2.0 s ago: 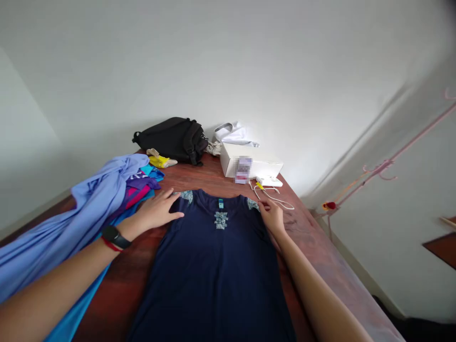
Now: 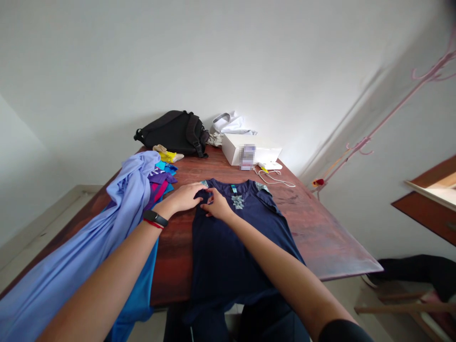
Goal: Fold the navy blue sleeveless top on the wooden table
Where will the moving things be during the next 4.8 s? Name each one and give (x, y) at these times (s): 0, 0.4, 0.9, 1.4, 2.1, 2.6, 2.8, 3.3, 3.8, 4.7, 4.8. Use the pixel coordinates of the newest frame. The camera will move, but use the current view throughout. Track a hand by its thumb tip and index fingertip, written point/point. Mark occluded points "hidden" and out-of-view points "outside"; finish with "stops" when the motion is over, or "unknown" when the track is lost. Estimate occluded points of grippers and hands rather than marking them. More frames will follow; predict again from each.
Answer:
navy blue sleeveless top: (239, 255) (238, 253) (243, 248) (242, 247) (243, 247) (241, 247) (242, 248) (245, 253) (241, 269) (236, 258) (236, 258)
left hand: (202, 197)/(210, 188) (206, 218)/(208, 189) (206, 224)/(205, 192) (206, 223)/(205, 193) (206, 224)/(205, 193) (205, 224)/(206, 193) (215, 217)/(219, 192) (247, 243)/(249, 238) (270, 262)/(267, 241) (258, 235)/(258, 234) (259, 237)/(259, 232)
right hand: (201, 207)/(204, 191) (208, 205)/(210, 201) (281, 213)/(284, 210) (281, 213)/(276, 208) (282, 216)/(273, 212) (292, 234)/(292, 232) (299, 266)/(311, 269) (282, 243)/(292, 248) (264, 226)/(260, 214) (272, 273)/(265, 257) (271, 271)/(269, 261)

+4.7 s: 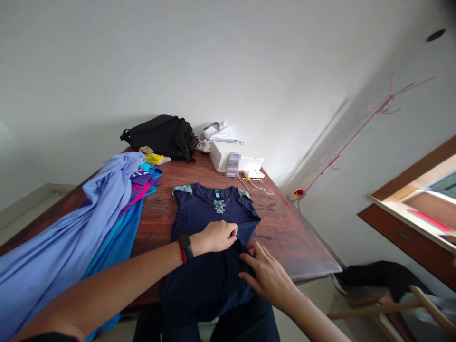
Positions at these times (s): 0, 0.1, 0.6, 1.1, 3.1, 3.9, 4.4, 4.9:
navy blue sleeveless top: (212, 261) (212, 262) (214, 262) (211, 259) (247, 267) (236, 253) (230, 246) (226, 243)
left hand: (235, 238)/(235, 238) (235, 241)/(236, 236) (233, 244)/(238, 234) (249, 225)/(239, 239) unknown
right hand: (245, 275)/(239, 259) (243, 272)/(242, 263) (263, 262)/(255, 266) (256, 241)/(250, 239) (361, 282)/(347, 273) unknown

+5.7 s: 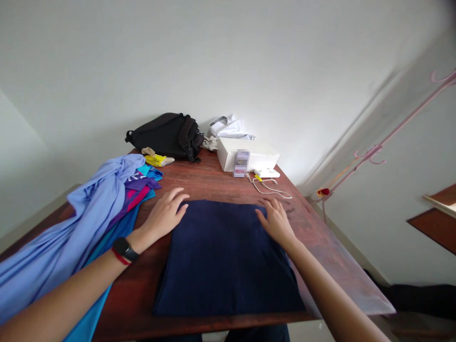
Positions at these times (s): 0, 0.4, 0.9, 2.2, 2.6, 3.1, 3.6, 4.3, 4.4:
navy blue sleeveless top: (228, 256) (228, 256) (228, 256) (228, 256) (226, 261) (232, 276) (238, 291) (223, 228) (223, 226)
left hand: (188, 204)/(191, 197) (214, 235)/(217, 216) (184, 286)/(196, 251) (148, 316)/(159, 315) (147, 323)/(153, 321) (129, 327)/(151, 320) (109, 292)/(104, 283) (189, 187)/(189, 187) (189, 186)/(190, 186)
right hand: (258, 210)/(257, 201) (236, 229)/(237, 214) (265, 268)/(257, 245) (305, 325)/(291, 305) (310, 324)/(291, 309) (329, 331)/(321, 322) (384, 292)/(376, 278) (257, 191)/(256, 190) (257, 190)/(257, 188)

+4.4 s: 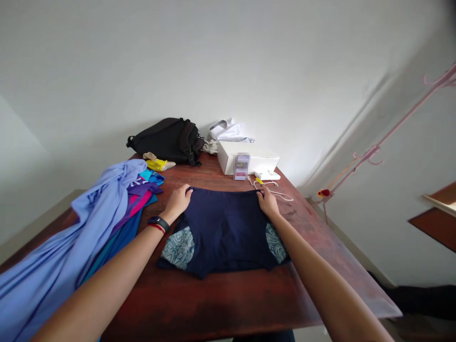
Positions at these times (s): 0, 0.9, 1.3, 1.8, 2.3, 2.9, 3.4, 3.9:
left hand: (191, 192)/(192, 191) (193, 218)/(197, 207) (199, 225)/(206, 217) (198, 220)/(203, 221) (193, 216)/(199, 215) (211, 233)/(219, 230) (209, 231)/(219, 230) (209, 232)/(214, 233)
right hand: (259, 194)/(259, 192) (219, 243)/(215, 223) (224, 238)/(221, 215) (226, 240)/(221, 220) (225, 239)/(218, 225) (222, 246)/(212, 235) (221, 252)/(212, 240) (220, 252)/(209, 235)

